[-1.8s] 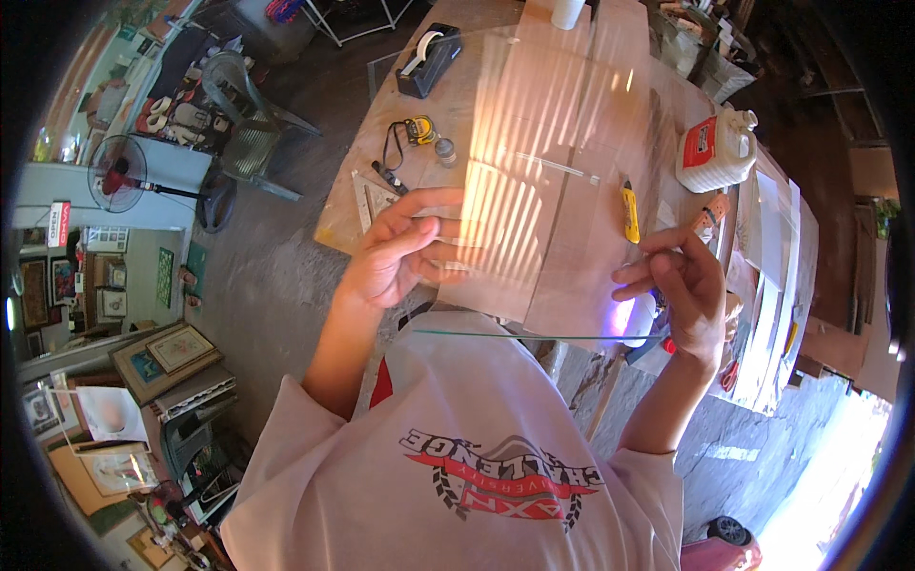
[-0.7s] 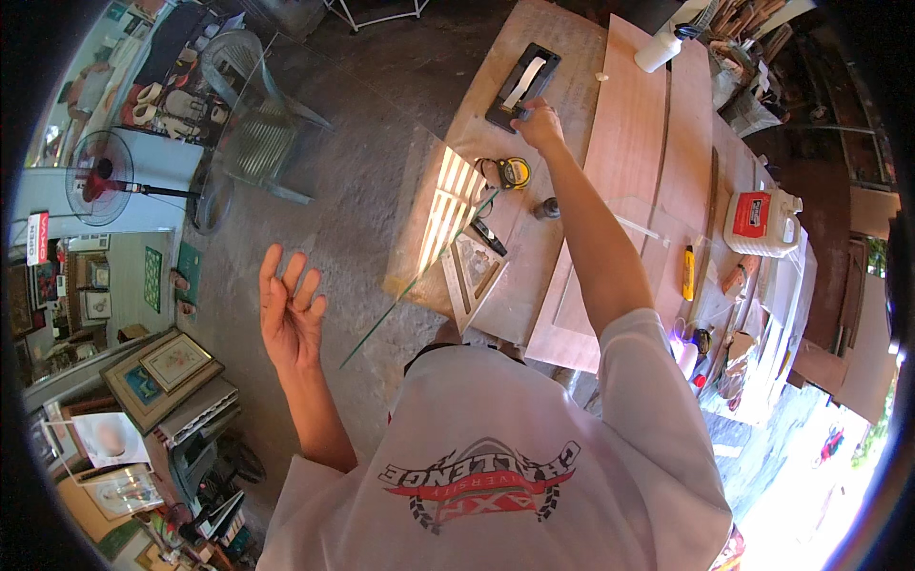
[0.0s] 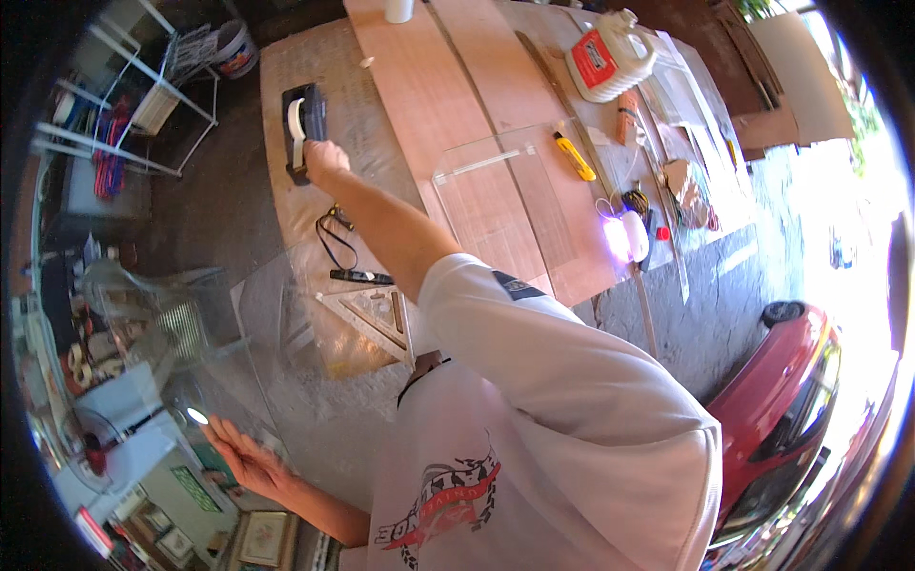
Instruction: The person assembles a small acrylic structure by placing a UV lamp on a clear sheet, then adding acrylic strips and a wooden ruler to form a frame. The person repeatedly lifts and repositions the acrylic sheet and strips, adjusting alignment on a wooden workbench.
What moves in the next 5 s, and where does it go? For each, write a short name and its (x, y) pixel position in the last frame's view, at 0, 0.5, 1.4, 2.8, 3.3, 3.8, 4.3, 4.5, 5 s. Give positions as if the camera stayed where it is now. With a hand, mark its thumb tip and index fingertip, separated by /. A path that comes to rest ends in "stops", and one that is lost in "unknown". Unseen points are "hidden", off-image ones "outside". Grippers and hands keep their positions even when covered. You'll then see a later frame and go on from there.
large clear sheet: (246, 350) (226, 336) (303, 367) (381, 356) (392, 352) (393, 331) (562, 245) (551, 223) (536, 218)
black tape dispenser: (302, 133) (296, 118) (639, 186) (610, 227) stops
left hand: (218, 451)/(198, 421) (209, 455)/(186, 425) (272, 502)/(242, 466) (389, 518)/(349, 488) (403, 505)/(362, 477) (404, 486)/(367, 449) (483, 309)/(476, 275) (497, 263)/(496, 240) (500, 240)/(505, 225)
right hand: (313, 165)/(312, 156) (290, 130)/(291, 120) (656, 239)/(660, 220) (620, 127)/(624, 123) (616, 124)/(621, 125) (652, 170)/(648, 170) (644, 206)/(614, 204) (625, 214)/(610, 214) (616, 222)/(605, 223)

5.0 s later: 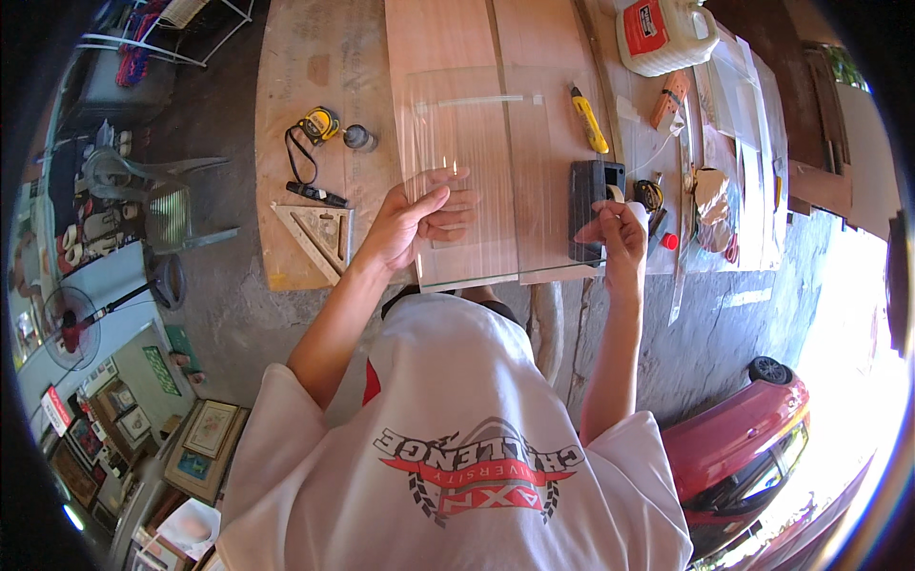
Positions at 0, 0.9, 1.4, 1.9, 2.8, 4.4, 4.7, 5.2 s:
large clear sheet: (503, 174) (516, 173) (520, 171) (520, 169) (528, 175) (300, 296) (275, 369) (270, 366)
clear sheet with taped strip: (479, 146) (479, 146) (479, 146) (479, 146) (479, 146) (490, 159) (483, 151) (494, 131)
left hand: (443, 189)/(461, 173) (466, 190)/(482, 176) (477, 186)/(492, 175) (479, 187)/(494, 175) (488, 189)/(502, 178) (258, 412)/(246, 368) (264, 463)/(245, 431) (265, 448)/(248, 421)
right hand: (605, 210)/(594, 206) (613, 212)/(603, 207) (619, 208)/(609, 203) (616, 208)/(605, 205) (620, 212)/(609, 208) (496, 83)/(489, 58) (493, 74)/(484, 68) (503, 49)/(496, 40)

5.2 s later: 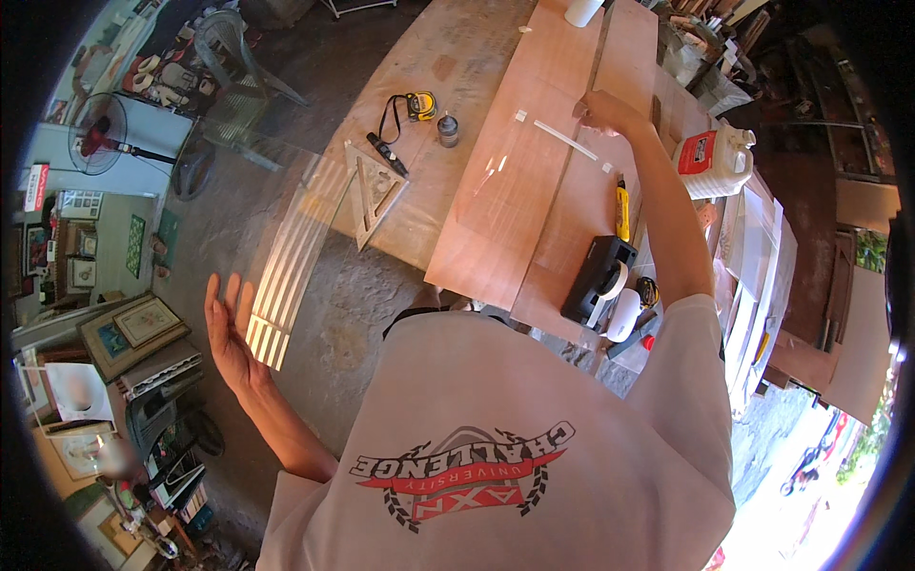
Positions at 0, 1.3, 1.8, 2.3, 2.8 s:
large clear sheet: (272, 243) (415, 189) (582, 210) (681, 309) (670, 348)
left hand: (215, 307)/(215, 277) (288, 250)/(305, 217) (470, 190)/(510, 203) (505, 209)/(467, 183) (527, 112)/(514, 94)
right hand: (583, 122)/(581, 114) (648, 187)/(611, 173) (640, 310)/(624, 297) (692, 414)/(686, 401) (686, 458)/(682, 445)

